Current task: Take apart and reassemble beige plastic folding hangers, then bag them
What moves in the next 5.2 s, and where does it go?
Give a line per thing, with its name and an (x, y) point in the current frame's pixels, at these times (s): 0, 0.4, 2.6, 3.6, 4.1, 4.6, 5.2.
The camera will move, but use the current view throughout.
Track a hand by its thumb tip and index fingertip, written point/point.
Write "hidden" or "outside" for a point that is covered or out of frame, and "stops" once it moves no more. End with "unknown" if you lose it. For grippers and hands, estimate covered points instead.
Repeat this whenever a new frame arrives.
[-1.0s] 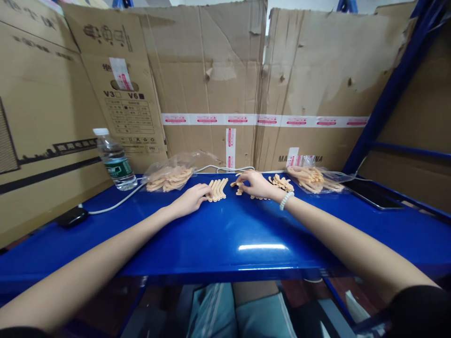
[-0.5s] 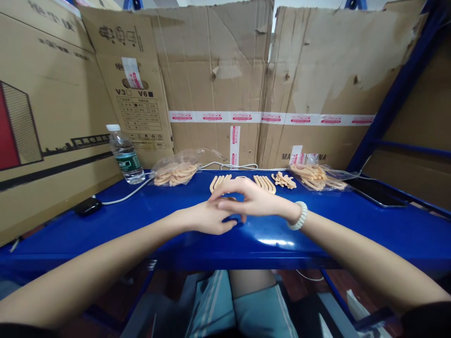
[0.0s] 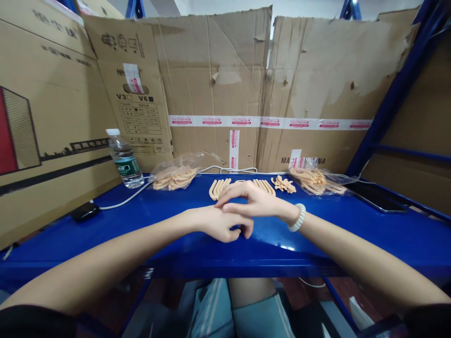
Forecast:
beige hanger arm: (212, 189) (212, 189) (212, 189) (213, 184) (208, 181) (231, 180) (215, 191)
beige hanger hook: (241, 181) (240, 180) (240, 180) (239, 181) (245, 172) (248, 191) (251, 189)
left hand: (237, 230)/(249, 241) (246, 239)/(257, 257) (246, 219)/(244, 215) (212, 198)/(216, 193) (211, 192)/(213, 196) (233, 203)/(231, 204) (234, 205)/(225, 204)
right hand: (221, 211)/(214, 212) (229, 220)/(218, 221) (202, 221)/(223, 223) (242, 189)/(236, 187) (250, 171)/(251, 174) (249, 190)/(247, 191) (243, 201)/(245, 203)

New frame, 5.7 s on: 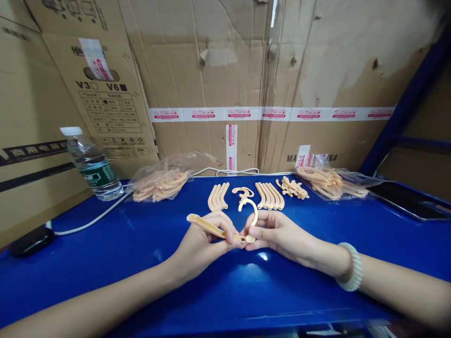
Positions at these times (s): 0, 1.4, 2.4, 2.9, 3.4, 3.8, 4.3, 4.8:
beige hanger arm: (212, 228) (218, 234) (213, 226) (218, 215) (216, 212) (211, 211) (211, 216) (214, 214)
beige hanger hook: (252, 210) (257, 215) (255, 215) (247, 209) (241, 205) (232, 205) (226, 220) (232, 218)
beige hanger arm: (261, 195) (261, 195) (261, 195) (261, 195) (261, 189) (259, 185) (262, 193) (262, 210)
left hand: (239, 239)/(230, 245) (248, 246)/(237, 254) (245, 240)/(229, 243) (246, 240)/(230, 224) (241, 232)/(229, 220) (239, 229)/(227, 221) (244, 239)/(229, 223) (242, 243)/(231, 227)
right hand: (247, 233)/(248, 231) (246, 237)/(253, 237) (244, 233)/(250, 235) (237, 235)/(242, 233) (260, 205)/(257, 209) (273, 186)/(267, 188) (254, 216)/(252, 214) (247, 238)/(247, 230)

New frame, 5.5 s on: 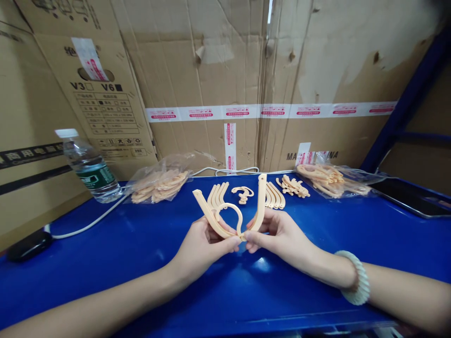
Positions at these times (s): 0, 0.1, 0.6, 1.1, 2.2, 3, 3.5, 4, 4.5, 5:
beige hanger arm: (211, 217) (210, 215) (214, 212) (224, 243) (228, 204) (230, 214) stops
beige hanger hook: (235, 211) (239, 206) (245, 190) (250, 214) (246, 185) (251, 194) stops
beige hanger arm: (261, 207) (266, 208) (267, 218) (271, 238) (267, 202) (276, 211) stops
left hand: (244, 239)/(231, 232) (241, 235)/(227, 228) (214, 208)/(208, 205) (203, 238)/(199, 243) (216, 202)/(211, 207) (211, 214)/(214, 211) (211, 213)/(213, 216) (211, 213)/(213, 217) (210, 213)/(214, 213) (209, 214)/(216, 217)
right hand: (239, 243)/(247, 230) (242, 241)/(252, 228) (278, 222)/(278, 218) (289, 228)/(287, 235) (281, 199)/(280, 200) (298, 191)/(296, 190) (292, 195)/(284, 190) (287, 186)/(282, 186) (294, 196)/(291, 197) (291, 207)/(295, 208)

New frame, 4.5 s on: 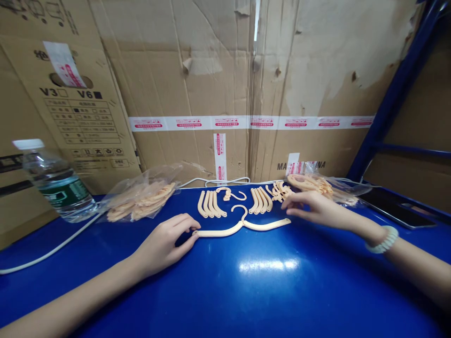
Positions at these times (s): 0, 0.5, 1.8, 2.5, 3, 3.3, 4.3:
beige hanger arm: (200, 204) (200, 204) (200, 204) (201, 203) (199, 204) (200, 203) (223, 225)
beige hanger hook: (239, 196) (239, 196) (239, 196) (237, 195) (234, 182) (256, 190) (253, 238)
left hand: (196, 232)/(200, 232) (195, 234)/(203, 237) (191, 225)/(189, 232) (196, 207)/(204, 207) (199, 214)/(204, 214) (200, 214)/(206, 216) (231, 244)/(224, 207)
right hand: (285, 210)/(282, 211) (282, 222)/(287, 223) (284, 207)/(291, 210) (234, 195)/(234, 194) (233, 186)/(236, 188) (250, 196)/(251, 204) (253, 228)/(244, 226)

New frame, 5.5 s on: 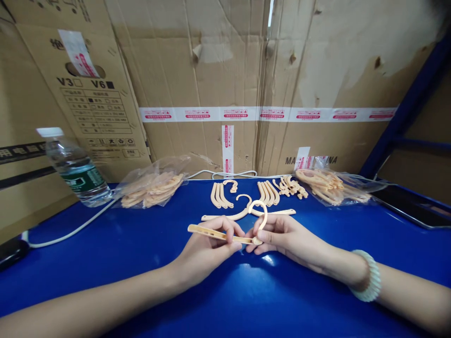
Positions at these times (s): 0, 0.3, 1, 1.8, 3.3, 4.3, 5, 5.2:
beige hanger arm: (220, 236) (220, 241) (226, 222) (220, 218) (219, 217) (217, 215) (227, 230) (227, 231)
beige hanger hook: (262, 212) (261, 213) (264, 216) (248, 210) (235, 217) (241, 206) (248, 205) (247, 206)
beige hanger arm: (261, 192) (261, 192) (261, 192) (260, 189) (261, 207) (275, 217) (270, 228) (269, 229)
left hand: (243, 242)/(230, 245) (244, 244)/(231, 253) (245, 238)/(235, 225) (246, 239)/(230, 217) (247, 241)/(235, 224) (243, 239)/(232, 228) (214, 219)/(210, 219) (213, 216)/(211, 219)
right hand: (254, 236)/(254, 237) (251, 238)/(255, 239) (249, 241)/(256, 238) (259, 204)/(251, 203) (252, 237)/(251, 225) (250, 236)/(256, 230) (285, 227)/(289, 221) (286, 230)/(289, 224)

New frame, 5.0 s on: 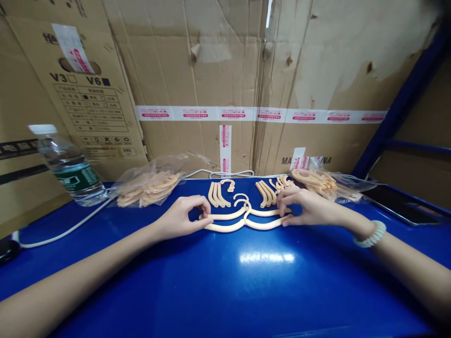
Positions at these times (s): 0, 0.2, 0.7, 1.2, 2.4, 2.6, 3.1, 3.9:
beige hanger arm: (224, 228) (224, 229) (224, 229) (223, 229) (222, 222) (221, 221) stops
beige hanger arm: (266, 226) (266, 227) (267, 226) (266, 225) (264, 221) (261, 218) stops
left hand: (211, 217)/(207, 218) (211, 215)/(208, 218) (209, 213)/(207, 218) (209, 213)/(207, 218) (214, 222)/(219, 216) (213, 221)/(217, 215) stops
right hand: (281, 225)/(284, 219) (282, 228)/(285, 222) (280, 220)/(291, 220) (275, 212)/(288, 217) (276, 222)/(274, 214) (276, 216)/(275, 214) (276, 217)/(275, 216) (275, 211)/(276, 214)

